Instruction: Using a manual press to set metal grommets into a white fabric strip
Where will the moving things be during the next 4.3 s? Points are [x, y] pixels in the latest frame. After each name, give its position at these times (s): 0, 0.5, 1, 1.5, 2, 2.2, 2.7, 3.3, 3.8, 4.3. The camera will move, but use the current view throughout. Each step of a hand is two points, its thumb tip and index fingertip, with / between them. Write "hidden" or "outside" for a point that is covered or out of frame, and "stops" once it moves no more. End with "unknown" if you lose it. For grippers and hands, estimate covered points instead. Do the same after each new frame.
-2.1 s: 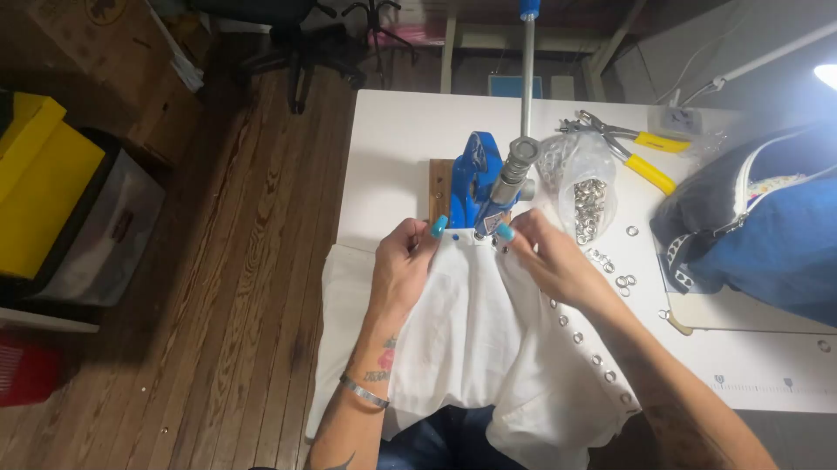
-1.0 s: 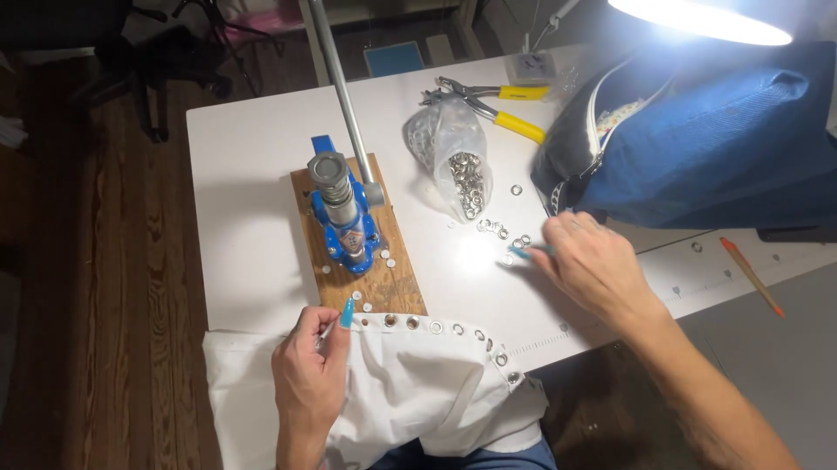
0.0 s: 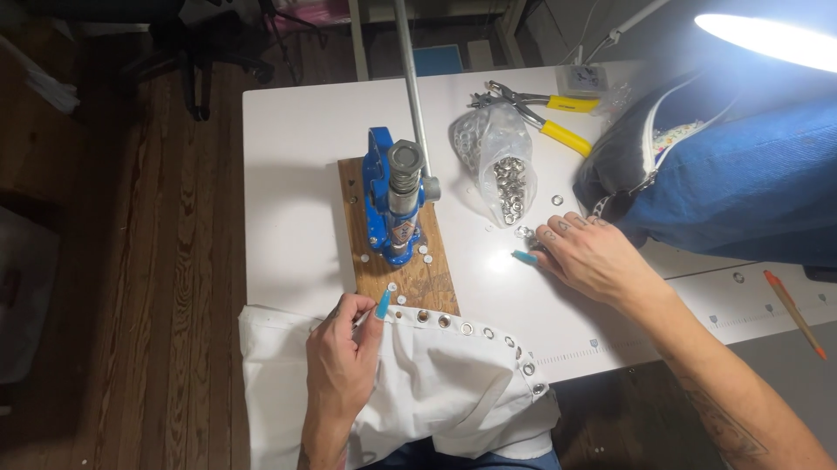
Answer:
white fabric with grommets: [412, 385] [406, 384] [410, 388] [405, 390] [402, 386] [406, 366] [409, 345] [423, 336] stops
silver metal grommet: hidden [526, 218] [479, 224] [394, 249] hidden hidden hidden hidden hidden hidden
left hand: [377, 313]/[372, 317] [377, 310]/[373, 316] [374, 313]/[372, 319] [374, 311]/[371, 316] [372, 307]/[369, 313] [373, 270]/[374, 281] [368, 238]/[370, 254] stops
right hand: [533, 255]/[546, 242] [535, 219]/[525, 228] [489, 236]/[490, 215] [390, 257]/[381, 231] [450, 329]/[450, 324] [476, 263]/[475, 280] [451, 229]/[457, 244] [585, 252]/[585, 228] [582, 335]/[590, 290] [596, 379]/[596, 357]

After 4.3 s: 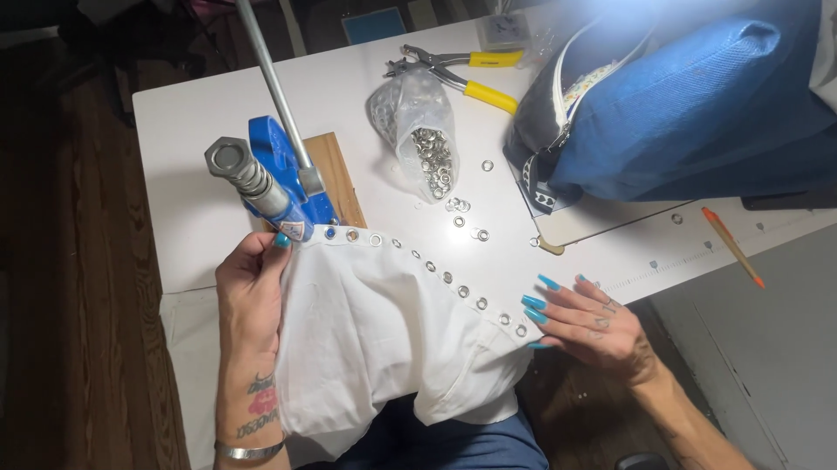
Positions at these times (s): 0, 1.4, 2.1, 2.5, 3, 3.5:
white fabric with grommets: [353, 333] [338, 349] stops
thin silver grommet washer: hidden [341, 233] [347, 232] [356, 229] [359, 202] [333, 234]
right hand: [535, 345]/[531, 325] [347, 239]/[354, 217] [354, 241]/[356, 218] [362, 233]/[365, 222] [364, 206]/[369, 194] [349, 247]/[348, 219]

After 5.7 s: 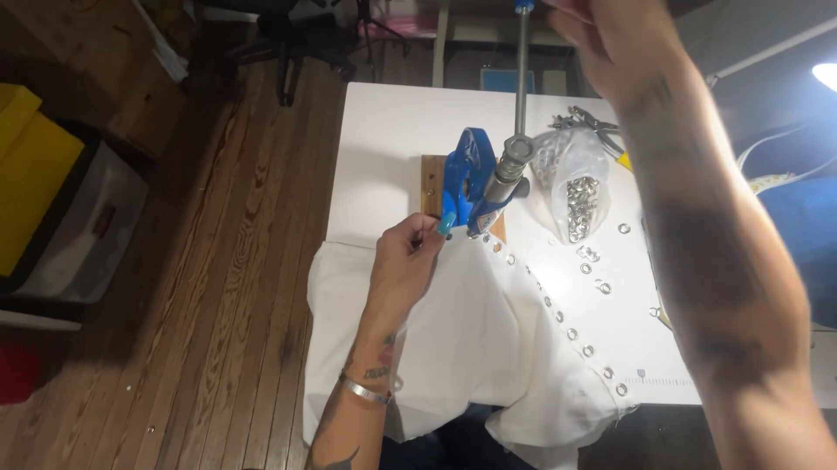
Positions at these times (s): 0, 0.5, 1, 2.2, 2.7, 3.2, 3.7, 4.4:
white fabric with grommets: [464, 339] [462, 336] [455, 334] [466, 343] [464, 335] [477, 346] [482, 376] [472, 375]
metal press lever with blue grip: [522, 78] [583, 170] [581, 218] [538, 81] [527, 91] stops
left hand: [440, 230]/[446, 245] [444, 224]/[440, 244] [439, 230]/[442, 237] [440, 231]/[447, 243] [437, 226]/[443, 234] [458, 249]/[453, 267] [471, 317]/[455, 327] [468, 322]/[457, 327]
right hand: outside [793, 27]/[687, 178] [620, 316]/[636, 310] outside [511, 238]/[512, 240] [586, 252]/[594, 276] [611, 331]/[612, 332] [597, 290]/[613, 282]

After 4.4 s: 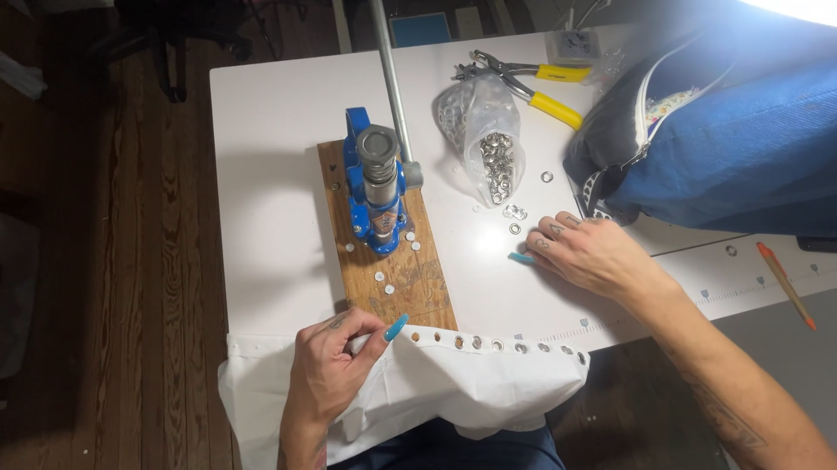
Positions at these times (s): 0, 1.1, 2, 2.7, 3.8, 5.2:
white fabric with grommets: [405, 389] [393, 398] [394, 351] [388, 337] [398, 329] [378, 344]
left hand: [392, 332]/[382, 340] [379, 333]/[369, 346] [316, 242]/[314, 264] [318, 239]/[315, 252] [330, 240]/[332, 252] [316, 245]/[315, 257]
right hand: [526, 255]/[541, 242] [382, 251]/[396, 243] [432, 216]/[453, 246] [414, 228]/[434, 248] [543, 318]/[539, 265] [458, 254]/[453, 242]

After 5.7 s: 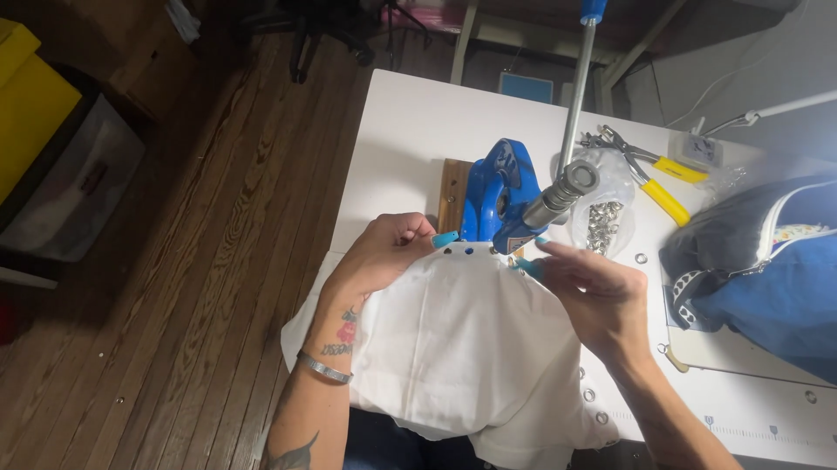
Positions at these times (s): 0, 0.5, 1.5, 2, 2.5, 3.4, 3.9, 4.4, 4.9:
white fabric with grommets: [445, 350] [450, 348] [448, 349] [448, 348] [459, 345] [444, 344] [445, 352] [454, 354] [462, 354]
metal press lever with blue grip: [578, 94] [578, 94] [578, 94] [578, 94] [593, 137] [640, 270] [626, 311] [600, 102] [580, 112]
thin silver grommet washer: [521, 255] [543, 268] hidden hidden hidden hidden hidden hidden hidden
right hand: [538, 275]/[542, 248] [552, 280]/[564, 253] [486, 262]/[496, 257] [539, 288]/[539, 229] unknown

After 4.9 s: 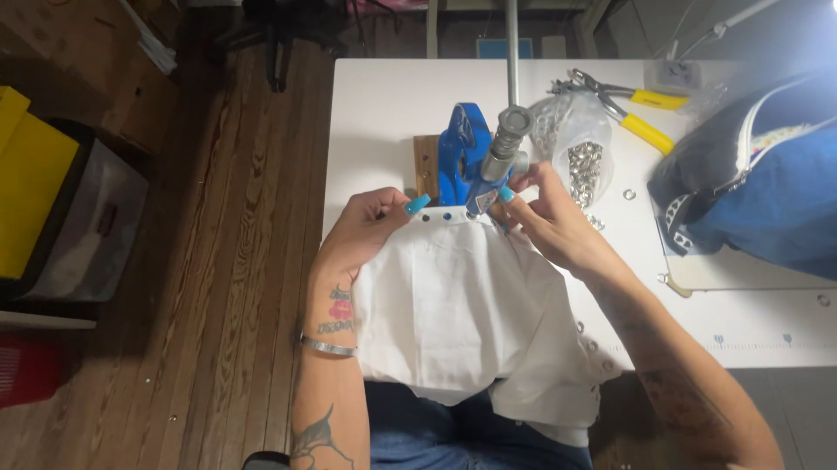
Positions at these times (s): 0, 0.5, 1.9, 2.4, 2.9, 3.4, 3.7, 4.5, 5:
white fabric with grommets: [458, 313] [463, 317] [466, 355] [467, 358] [458, 357] [461, 358] [456, 363] [473, 334] [481, 309]
silver metal grommet: hidden hidden [649, 184] [534, 207] [500, 215] [471, 218] [458, 214] hidden hidden
left hand: [409, 204]/[410, 217] [427, 207]/[422, 220] [463, 294]/[452, 301] [456, 295]/[451, 300] [461, 292]/[451, 300] [464, 295]/[455, 300] [463, 296]/[453, 301] [438, 259]/[434, 267] [434, 206]/[434, 217]
right hand: [499, 196]/[506, 192] [532, 211]/[537, 235] [653, 194]/[646, 191] [549, 219]/[541, 210] [507, 225]/[520, 203] [480, 225]/[492, 206] [470, 223]/[477, 210] [546, 278]/[539, 276] [533, 209]/[532, 217]

